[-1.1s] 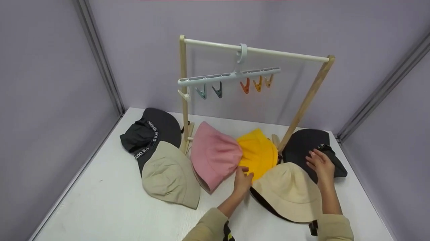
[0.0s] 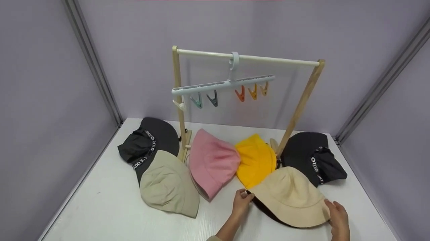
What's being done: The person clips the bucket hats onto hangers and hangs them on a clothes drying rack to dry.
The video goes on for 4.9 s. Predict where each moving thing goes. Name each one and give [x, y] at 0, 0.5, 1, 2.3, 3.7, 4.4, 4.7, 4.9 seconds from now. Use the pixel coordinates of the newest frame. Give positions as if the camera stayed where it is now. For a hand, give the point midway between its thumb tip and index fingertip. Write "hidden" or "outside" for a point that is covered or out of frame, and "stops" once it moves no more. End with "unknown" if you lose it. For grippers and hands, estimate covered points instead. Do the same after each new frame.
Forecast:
cream bucket hat: [291, 197] [292, 197] [292, 197] [283, 179] [261, 167] [257, 167] stops
left hand: [249, 192] [250, 191] [251, 190] [245, 186] [240, 165] [246, 157] stops

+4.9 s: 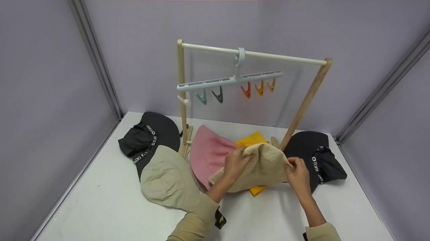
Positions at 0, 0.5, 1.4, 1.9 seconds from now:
right hand: [285, 163] [275, 154] [272, 121] [256, 77]

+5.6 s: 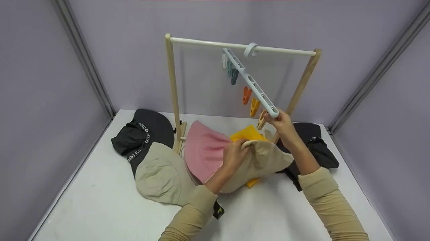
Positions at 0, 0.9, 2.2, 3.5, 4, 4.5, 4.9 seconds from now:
cream bucket hat: hidden [256, 153] [246, 154] [254, 150] [262, 147] [276, 139] [276, 138]

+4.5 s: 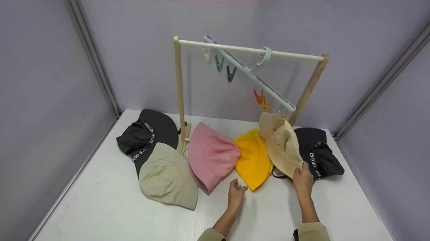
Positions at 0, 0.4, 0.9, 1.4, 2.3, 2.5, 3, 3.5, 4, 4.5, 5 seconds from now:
yellow bucket hat: [253, 159] [253, 159] [253, 159] [253, 159] [253, 156] [254, 155] [254, 155] [254, 157] [255, 159] [263, 159] [261, 160]
left hand: [241, 183] [241, 182] [243, 181] [244, 178] [253, 175] [254, 173] [251, 159] [246, 159] [254, 160] [262, 166] [261, 159]
right hand: [301, 165] [305, 164] [275, 174] [270, 180] [265, 172] [265, 174] [265, 173] [266, 178] [267, 177] [264, 160] [264, 156]

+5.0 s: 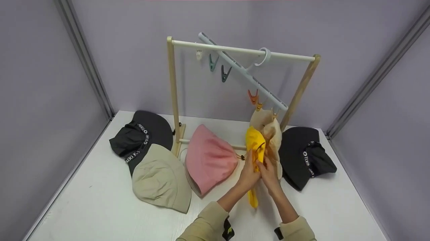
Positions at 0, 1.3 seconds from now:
yellow bucket hat: [255, 159] [247, 164]
left hand: [256, 158] [244, 147]
right hand: [258, 156] [265, 103]

